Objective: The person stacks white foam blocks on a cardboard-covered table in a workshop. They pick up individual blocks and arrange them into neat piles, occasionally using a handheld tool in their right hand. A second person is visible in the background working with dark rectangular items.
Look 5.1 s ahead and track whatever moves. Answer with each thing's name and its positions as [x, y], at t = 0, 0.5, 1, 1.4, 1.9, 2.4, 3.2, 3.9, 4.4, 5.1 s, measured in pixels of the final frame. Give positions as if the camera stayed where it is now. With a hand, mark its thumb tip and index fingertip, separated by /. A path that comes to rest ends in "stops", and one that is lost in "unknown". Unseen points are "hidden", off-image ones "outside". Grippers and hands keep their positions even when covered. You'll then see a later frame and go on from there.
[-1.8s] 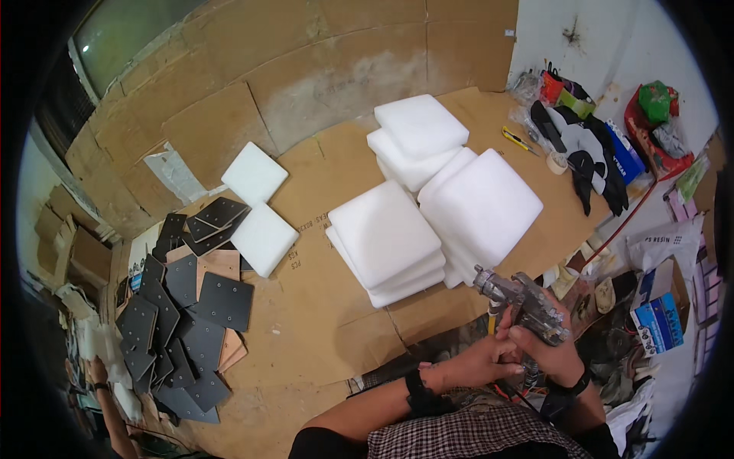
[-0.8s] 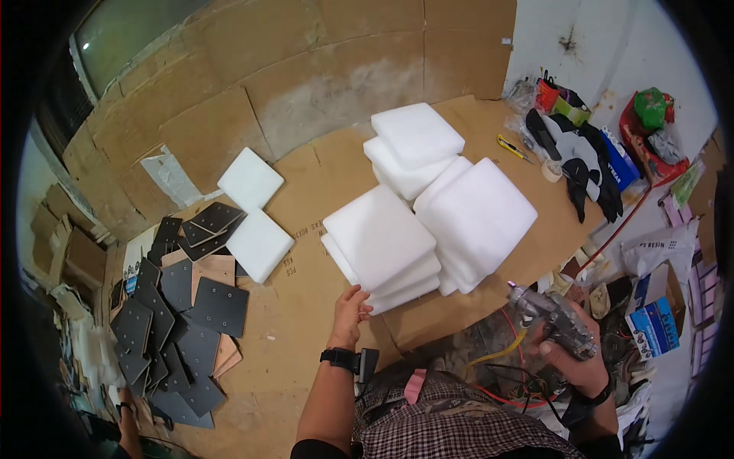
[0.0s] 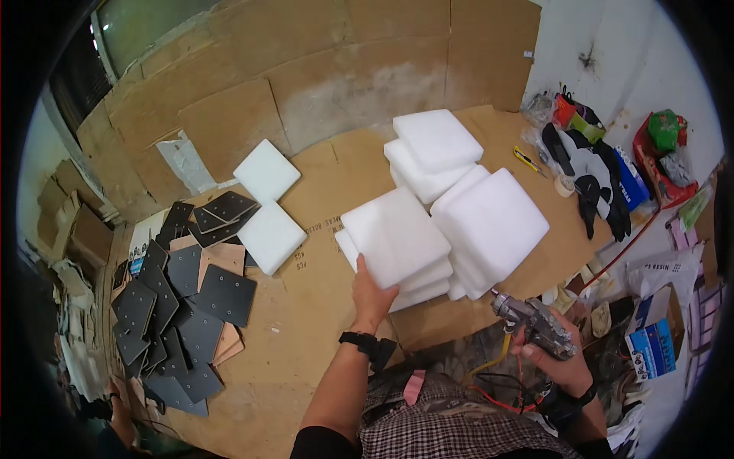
metal spray gun: [536, 324] [529, 326] [531, 350] [526, 363] [505, 355] [530, 352] [546, 394] [487, 308] [427, 238] [457, 255]
white foam block: [396, 236] [386, 228] [358, 239] [316, 265] [314, 249] [274, 328] [260, 402] stops
white foam block: hidden [413, 262] [413, 262] [413, 262] [413, 262] [413, 262] [377, 232] [300, 220] [309, 215] [288, 205]
left hand: [396, 285]/[358, 255] [363, 269]/[344, 249] [308, 306]/[305, 299] [311, 304]/[322, 308] [321, 283]/[334, 277] [259, 362]/[267, 355] [355, 311]/[348, 304] [309, 272]/[309, 272] [315, 259]/[312, 252] [300, 245]/[300, 248]
right hand: [525, 349]/[527, 309] [518, 350]/[521, 309] [520, 372]/[523, 333] [517, 384]/[521, 350] [496, 376]/[501, 341] [519, 375]/[528, 334] [533, 417]/[537, 377] [483, 338]/[480, 294] [423, 265]/[420, 228] [449, 281]/[447, 244]

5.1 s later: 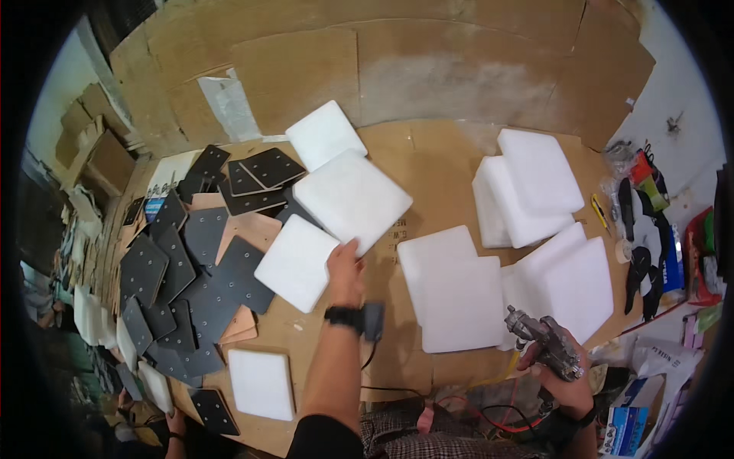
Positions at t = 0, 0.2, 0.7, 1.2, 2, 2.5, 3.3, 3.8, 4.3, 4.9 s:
metal spray gun: [547, 342] [526, 354] [510, 363] [549, 387] [561, 456] outside [539, 407] [510, 379] [498, 376] [485, 360]
white foam block: [352, 201] [267, 288] [240, 376] [256, 386] stops
white foam block: [298, 263] [298, 263] [298, 263] [350, 241] [472, 308] [475, 312] [273, 336] [241, 397] stops
left hand: [351, 244]/[348, 245] [266, 343]/[265, 337] [263, 346]/[256, 341] [321, 292]/[324, 287] [415, 337]/[410, 323] [418, 336]/[413, 326] [294, 377]/[291, 370] [292, 381]/[298, 382] [304, 184]/[304, 189] [320, 165]/[321, 169]
right hand: [531, 369]/[539, 324] [514, 378]/[519, 337] [497, 388]/[504, 348] [533, 410]/[547, 371] outside/[563, 443] outside [527, 426]/[535, 391] [504, 400]/[507, 368] [487, 397]/[493, 364] [478, 380]/[478, 346]

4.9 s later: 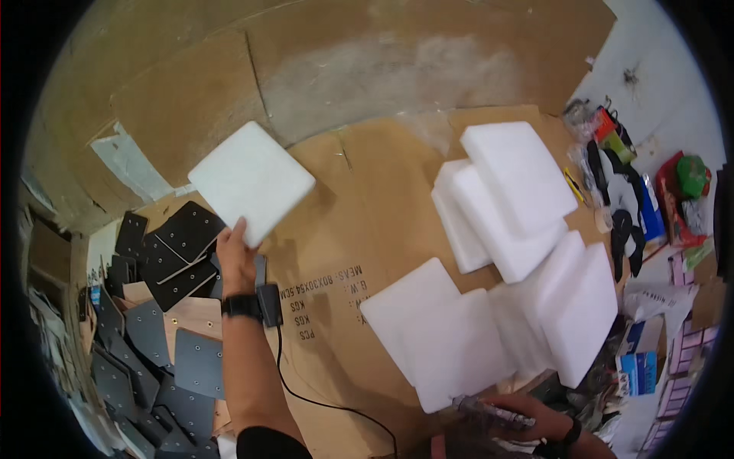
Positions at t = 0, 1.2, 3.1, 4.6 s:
metal spray gun: [497, 414] [604, 444] [610, 441] [606, 435]
white foam block: [251, 184] [453, 344] outside outside
white foam block: [581, 313] [581, 313] [581, 313] [257, 256]
left hand: [239, 222]/[242, 224] [416, 391]/[404, 376] outside [418, 387]/[382, 380]
right hand: [493, 435]/[485, 402] outside/[604, 436] [598, 456]/[607, 433] [595, 449]/[607, 426]

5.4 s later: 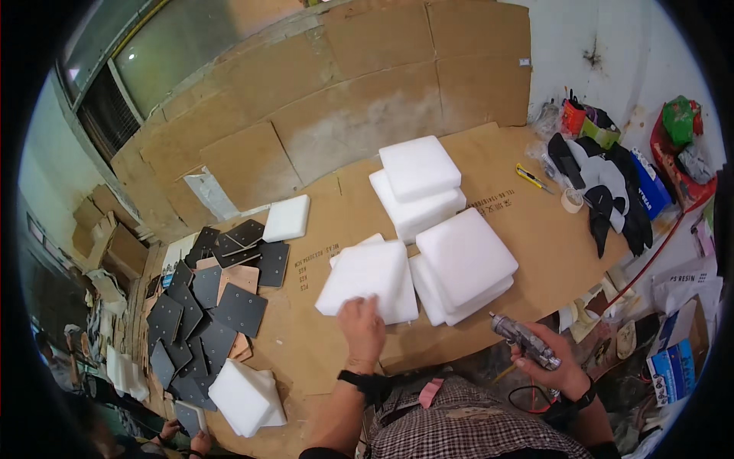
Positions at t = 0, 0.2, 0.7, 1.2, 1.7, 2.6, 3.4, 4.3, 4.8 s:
metal spray gun: [528, 342] [522, 355] [509, 394] [510, 401] [516, 367] [505, 395] [531, 365] [482, 319] [429, 304]
white foam block: [406, 298] [406, 298] [406, 298] [406, 298] [406, 298] [406, 298] [377, 287] [276, 341] [276, 341]
white foam block: [364, 279] [372, 288] [373, 288] [375, 287] [330, 291] [272, 342] [272, 344] hidden hidden
left hand: [378, 319]/[374, 298] [380, 337]/[370, 318] [329, 328]/[327, 321] [334, 321]/[333, 317] [304, 331]/[304, 332] [288, 363]/[282, 363] [359, 321]/[360, 321] [242, 361]/[237, 362] [291, 295]/[280, 294]
right hand: [519, 362]/[520, 329] [515, 377]/[515, 341] [504, 413]/[504, 380] [503, 422]/[507, 388] [504, 388]/[511, 353] [500, 415]/[501, 378] [521, 388]/[527, 353] [481, 335]/[474, 309] [425, 322]/[426, 300]

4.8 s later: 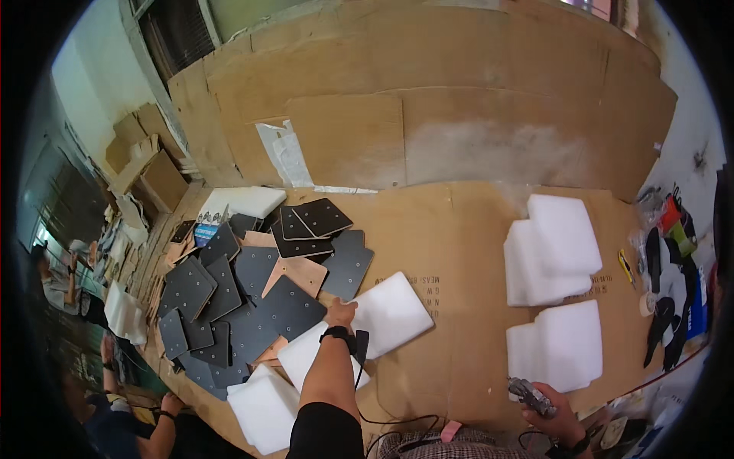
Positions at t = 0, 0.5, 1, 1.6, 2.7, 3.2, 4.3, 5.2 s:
metal spray gun: [533, 397] [477, 380] [470, 390] [469, 377] [463, 376] [489, 404] [546, 435] [566, 451]
white foam block: [255, 202] [255, 202] [261, 203] [254, 203] [380, 235] [464, 308] [475, 334] [475, 334]
left hand: [351, 305]/[337, 297] [270, 213]/[272, 216] [263, 211]/[264, 221] [251, 212]/[258, 225] [321, 241]/[329, 243] [419, 314]/[424, 329] [383, 320]/[388, 313] [389, 348]/[389, 340]
right hand: [524, 415]/[529, 390] [472, 398]/[472, 368] [469, 397]/[464, 387] [467, 384]/[463, 373] [461, 390]/[456, 372] [488, 417]/[481, 392] [537, 451]/[545, 423] outside/[569, 438]

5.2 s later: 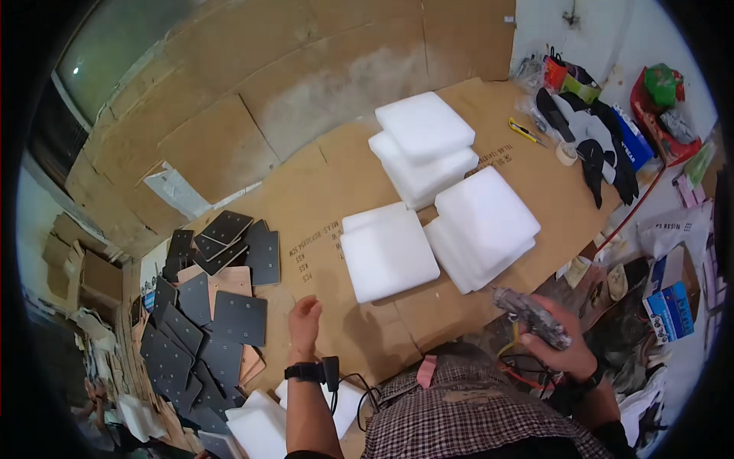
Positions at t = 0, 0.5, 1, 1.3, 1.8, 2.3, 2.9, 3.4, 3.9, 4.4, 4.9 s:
metal spray gun: [533, 317] [545, 355] [553, 353] [536, 328] [506, 301] [520, 289] [552, 316] [536, 308] [527, 304] [514, 279] [503, 279]
white foam block: [372, 215] [372, 215] [372, 215] [372, 215] [372, 215] [372, 215] [372, 215] [358, 228] [360, 223] [322, 270] [284, 390]
white foam block: [389, 255] [389, 255] [389, 255] [390, 254] [306, 363] [303, 394] stops
left hand: [320, 304]/[319, 297] [308, 319]/[307, 314] [346, 300]/[343, 296] [362, 289]/[363, 287] [312, 404]/[304, 398] [270, 408]/[264, 405] [329, 312]/[325, 309] [343, 272]/[348, 274] [346, 256]/[349, 257] [310, 330]/[305, 326] [303, 447]/[301, 446]
right hand: [526, 340]/[527, 303] [537, 376]/[536, 340] [543, 372]/[547, 334] [530, 351]/[529, 314] [510, 321]/[497, 292] [524, 311]/[514, 279] [545, 342]/[540, 306] [529, 332]/[524, 296] [521, 326]/[518, 289] [513, 303]/[502, 271] [509, 298]/[492, 273]

